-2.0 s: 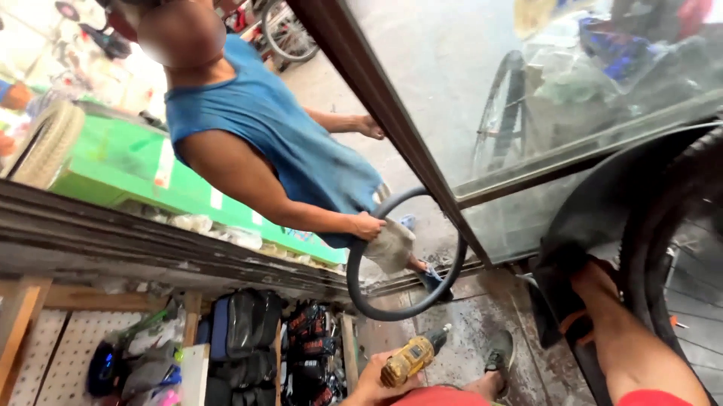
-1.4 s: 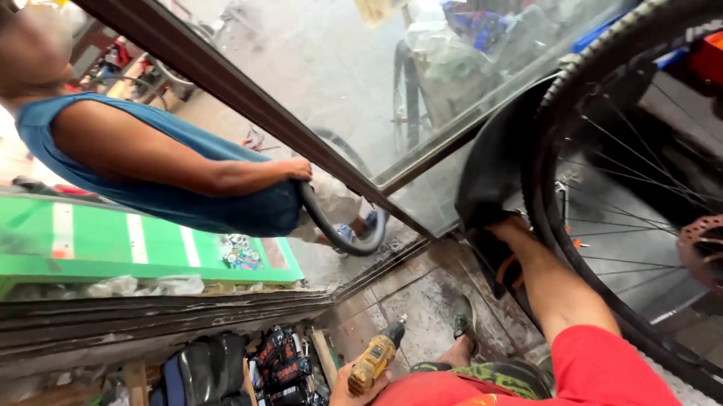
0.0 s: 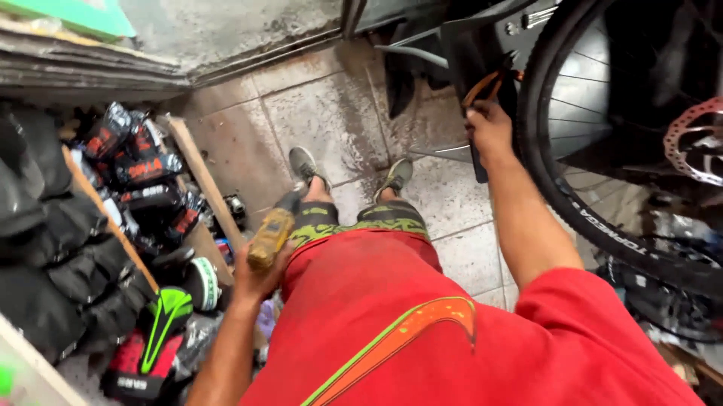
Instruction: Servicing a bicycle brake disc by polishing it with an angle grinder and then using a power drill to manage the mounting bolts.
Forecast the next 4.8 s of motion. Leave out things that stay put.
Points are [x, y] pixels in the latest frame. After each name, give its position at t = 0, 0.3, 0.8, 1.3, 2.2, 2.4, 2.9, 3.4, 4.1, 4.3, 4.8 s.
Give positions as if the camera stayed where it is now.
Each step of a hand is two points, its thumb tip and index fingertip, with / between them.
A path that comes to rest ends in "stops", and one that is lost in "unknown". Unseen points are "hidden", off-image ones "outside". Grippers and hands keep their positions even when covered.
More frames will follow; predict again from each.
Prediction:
yellow cordless drill: [273, 232] [201, 213] [215, 180] [174, 91] [299, 40] [306, 41] [283, 46] [251, 84] [243, 58] [221, 56] [264, 143]
small rotor bolt: hidden hidden hidden hidden hidden hidden hidden hidden [303, 35] [298, 34] [363, 102]
left hand: [294, 242]/[280, 239] [223, 224]/[206, 231] [235, 181]/[223, 192] [190, 101]/[182, 115] [312, 46]/[312, 51] [318, 47]/[317, 50] [297, 50]/[297, 62] [268, 80]/[273, 85] [263, 54]/[261, 69] [243, 53]/[240, 70] [288, 144]/[283, 163]
right hand: [469, 110]/[474, 102] [482, 58]/[489, 51] outside [420, 10]/[416, 33] [335, 77]/[336, 94] [321, 56]/[322, 78] [334, 68]/[342, 74] [335, 51]/[340, 52] [303, 30]/[302, 30] [300, 29]/[301, 26] [373, 96]/[368, 88]

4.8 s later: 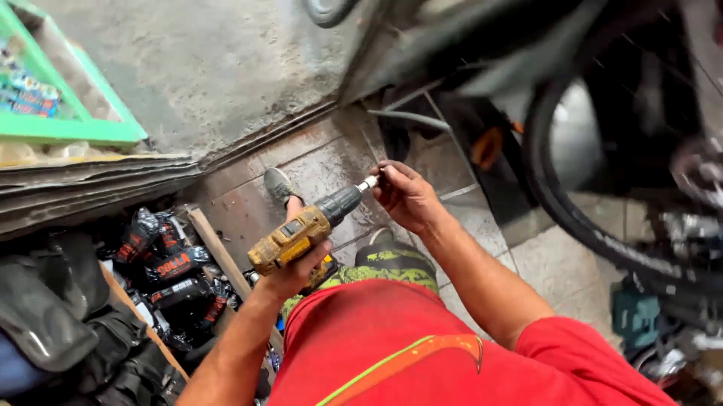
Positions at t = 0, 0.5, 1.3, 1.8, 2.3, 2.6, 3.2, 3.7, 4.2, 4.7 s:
yellow cordless drill: [298, 236] [430, 294] [604, 209] [645, 216] [642, 215] [632, 213] [655, 194] [634, 238] [618, 248] [563, 248]
bicycle wheel with brake disc: [672, 158] [672, 158] [672, 158] [672, 158] [666, 156] [668, 156] [718, 165] outside stops
small rotor bolt: [380, 176] [518, 240] [699, 179] [700, 170] hidden hidden hidden hidden hidden hidden
left hand: [321, 232]/[318, 250] [447, 300]/[451, 287] [619, 224]/[608, 225] [669, 225]/[656, 208] [664, 225]/[651, 204] [661, 228]/[638, 216] [673, 226]/[662, 200] [639, 259]/[641, 225] [632, 271]/[628, 241] [598, 259]/[584, 252]
right hand: [388, 169]/[382, 163] [529, 238]/[522, 229] [706, 190]/[667, 171] [691, 191]/[661, 183] [613, 228]/[603, 214] [613, 225]/[593, 222] [649, 218]/[639, 209] [629, 219]/[624, 217] [663, 216]/[667, 214] [678, 212]/[666, 202]

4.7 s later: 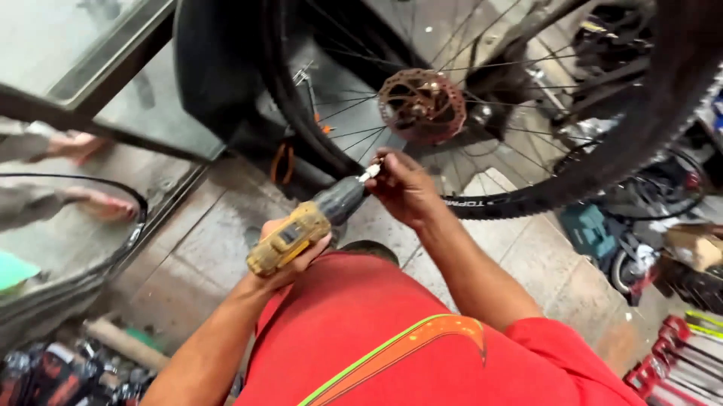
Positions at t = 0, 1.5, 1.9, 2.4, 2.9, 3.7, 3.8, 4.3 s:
yellow cordless drill: [297, 235] [319, 213] [340, 184] [368, 185] [377, 186] [375, 186] [365, 178] [367, 193]
left hand: [335, 230]/[324, 228] [346, 217]/[340, 207] [364, 190]/[356, 179] [375, 195]/[370, 171] [383, 200]/[377, 180] [396, 197]/[388, 182] [388, 189]/[382, 177] [392, 200]/[387, 188]
right hand: [390, 158]/[384, 153] [404, 147]/[394, 144] [401, 142]/[388, 146] [402, 195]/[398, 181] [408, 186]/[401, 191] [420, 176]/[418, 171] [421, 168]/[420, 164] [414, 156]/[409, 157]

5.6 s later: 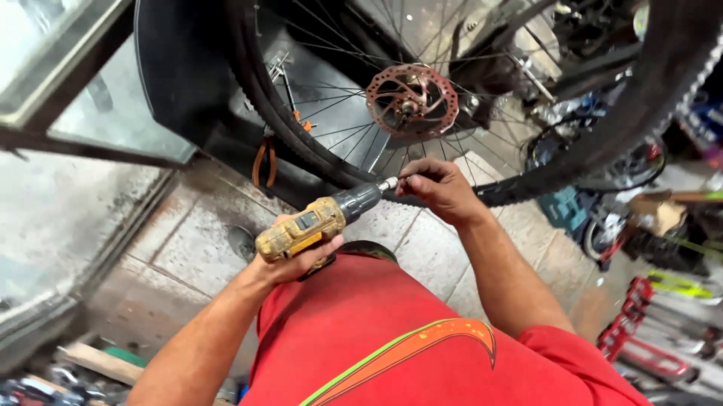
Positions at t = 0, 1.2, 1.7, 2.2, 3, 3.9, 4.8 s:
yellow cordless drill: [308, 227] [335, 228] [351, 239] [371, 203] [376, 197] [363, 201] [384, 197]
left hand: [336, 239]/[330, 237] [365, 236]/[355, 240] [370, 252]/[363, 238] [399, 198]/[382, 184] [401, 190]/[381, 182] [390, 199]/[375, 184] [384, 214]/[385, 193]
right hand: [409, 180]/[404, 173] [419, 183]/[409, 177] [422, 174]/[406, 170] [397, 151]/[384, 151] [410, 158]/[386, 160] [401, 141]/[396, 123] [485, 86]/[486, 77]

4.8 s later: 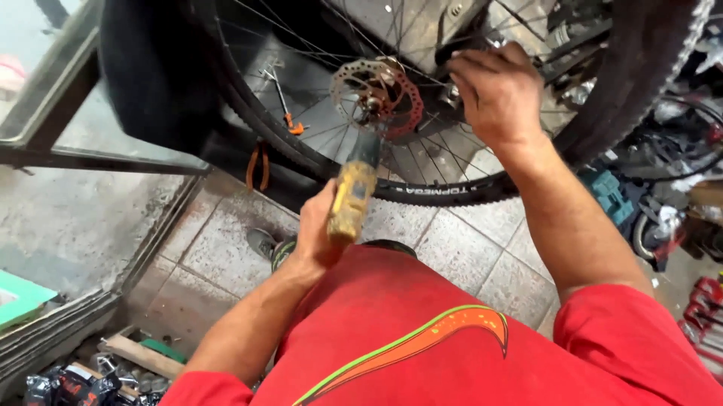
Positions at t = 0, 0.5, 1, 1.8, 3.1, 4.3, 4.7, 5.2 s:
yellow cordless drill: [354, 196] [322, 194] [333, 201] [343, 198] [329, 197] [341, 197] [337, 200] [336, 188]
left hand: [354, 213]/[355, 191] [352, 198]/[355, 189] [362, 199]/[350, 202] [371, 193]/[361, 196] [360, 198]/[356, 185] [340, 190]/[333, 167] [369, 190]/[355, 181] [348, 197]/[344, 174]

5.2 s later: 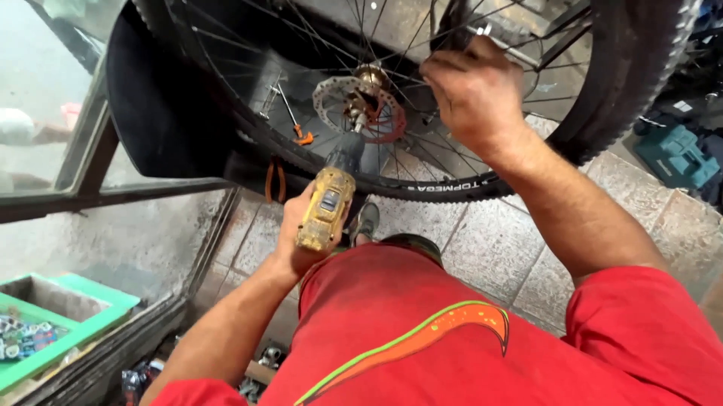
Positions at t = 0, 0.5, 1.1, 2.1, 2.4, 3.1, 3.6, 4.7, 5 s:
yellow cordless drill: [329, 205] [334, 214] [313, 211] [313, 207] [312, 208] [303, 206] [308, 218] [314, 213] [323, 212]
left hand: [341, 213]/[336, 191] [367, 209]/[359, 195] [342, 206]/[331, 219] [342, 198]/[330, 201] [330, 205]/[324, 191] [340, 199]/[340, 185] [337, 217]/[331, 204] [336, 205]/[328, 204] [345, 218]/[329, 192]

